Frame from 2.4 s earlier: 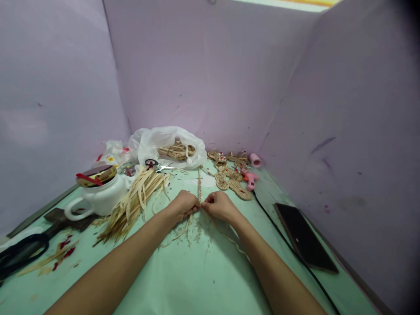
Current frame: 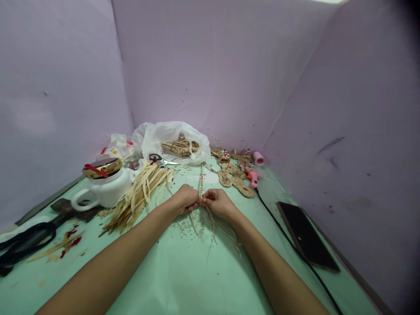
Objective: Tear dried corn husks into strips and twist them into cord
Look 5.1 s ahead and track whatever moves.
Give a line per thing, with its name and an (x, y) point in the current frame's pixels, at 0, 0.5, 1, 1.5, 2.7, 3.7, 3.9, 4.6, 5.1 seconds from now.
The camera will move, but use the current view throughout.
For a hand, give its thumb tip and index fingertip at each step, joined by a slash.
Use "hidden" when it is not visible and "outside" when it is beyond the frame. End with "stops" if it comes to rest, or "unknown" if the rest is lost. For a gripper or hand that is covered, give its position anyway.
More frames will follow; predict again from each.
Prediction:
dried corn husk strip: hidden hidden hidden hidden (164, 176) (177, 211) (177, 211) (179, 213) (188, 220)
left hand: (200, 203)/(198, 204) (201, 203)/(198, 203) (198, 202)/(196, 202) (196, 204)/(194, 207) (166, 183)/(163, 185) (188, 198)/(189, 200) (193, 202)/(191, 204) (196, 201)/(191, 204) (200, 201)/(193, 205)
right hand: (202, 203)/(202, 203) (204, 208)/(203, 212) (198, 199)/(199, 203) stops

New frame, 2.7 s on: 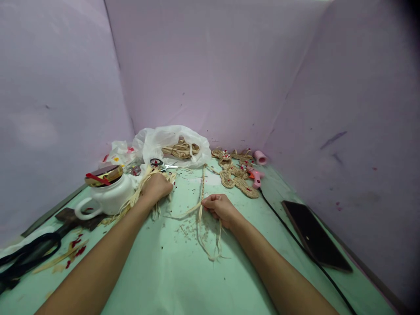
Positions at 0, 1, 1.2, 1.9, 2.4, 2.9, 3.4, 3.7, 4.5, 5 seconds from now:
dried corn husk strip: (165, 180) (180, 215) (180, 215) (182, 217) (191, 224) (238, 232) (240, 231) (240, 233) (235, 243) (231, 244)
left hand: (168, 187)/(165, 189) (191, 202)/(191, 204) (195, 205)/(194, 207) (198, 204)/(194, 208) (203, 204)/(196, 208) (210, 202)/(201, 205) (208, 204)/(199, 205) (205, 204)/(201, 207) (204, 208)/(201, 206) (202, 207)/(196, 206)

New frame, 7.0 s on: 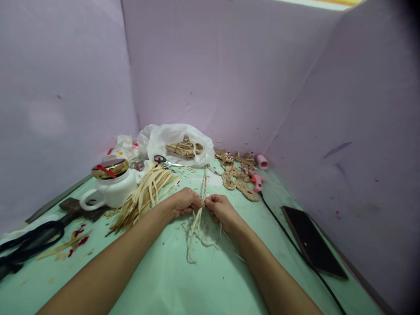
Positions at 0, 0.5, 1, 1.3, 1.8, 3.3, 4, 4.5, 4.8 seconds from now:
left hand: (201, 206)/(197, 205) (199, 206)/(197, 209) (212, 216)/(209, 218) (205, 206)/(206, 208) (205, 209)/(201, 207) (207, 224)/(210, 222) (203, 210)/(200, 212) stops
right hand: (204, 202)/(206, 206) (203, 203)/(206, 206) (206, 205)/(209, 207) (204, 204)/(208, 208) (209, 208)/(208, 212) (204, 209)/(206, 210) (204, 210)/(205, 210) (207, 216)/(204, 220) (212, 199)/(213, 207)

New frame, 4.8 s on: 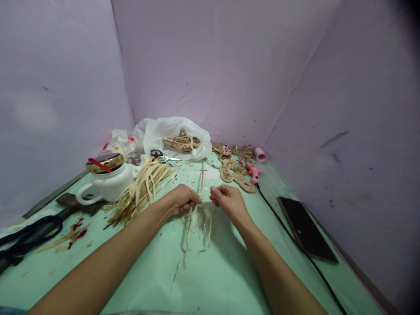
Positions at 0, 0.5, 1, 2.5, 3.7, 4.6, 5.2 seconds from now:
dried corn husk strip: hidden hidden hidden hidden (155, 188) (171, 219) (172, 225)
left hand: (202, 202)/(196, 202) (197, 204)/(195, 207) (208, 215)/(205, 217) (199, 205)/(196, 205) (170, 173)/(169, 173) (185, 203)/(186, 204) (195, 209)/(191, 212)
right hand: (209, 191)/(210, 199) (201, 202)/(205, 205) (202, 204)/(206, 204) (201, 212)/(200, 217) (201, 203)/(204, 207) stops

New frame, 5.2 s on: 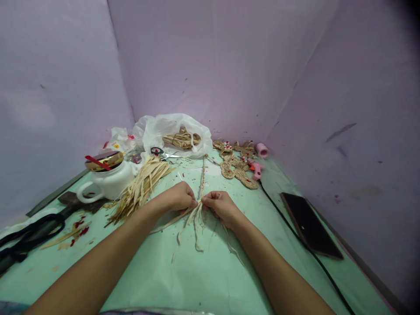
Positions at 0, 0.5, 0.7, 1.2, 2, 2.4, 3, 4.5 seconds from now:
dried corn husk strip: (173, 221) (173, 222) (178, 233) (185, 245) (220, 247) (219, 247) (232, 251) hidden
left hand: (195, 205)/(192, 209) (198, 202)/(192, 202) (203, 202)/(200, 205) (208, 202)/(204, 201) (200, 202)/(197, 200) (203, 203)/(197, 201) (201, 203)/(195, 201) (203, 201)/(197, 210)
right hand: (201, 200)/(205, 204) (202, 199)/(205, 202) (202, 199)/(206, 201) (203, 199)/(209, 200) (203, 202)/(205, 203) (205, 204)/(205, 204) (204, 212)/(201, 216) (201, 199)/(206, 204)

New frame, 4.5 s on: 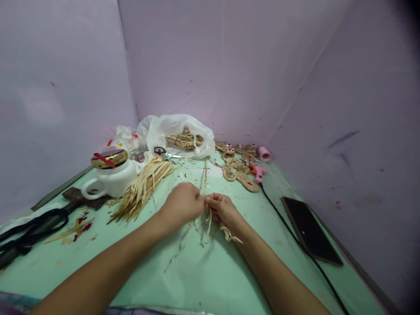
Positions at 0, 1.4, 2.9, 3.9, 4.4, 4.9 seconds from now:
dried corn husk strip: hidden hidden hidden (149, 189) (181, 161) (223, 205)
right hand: (203, 200)/(207, 205) (202, 201)/(204, 202) (213, 211)/(213, 214) (151, 191)/(155, 192) (188, 168)/(193, 166) (241, 209)/(239, 205)

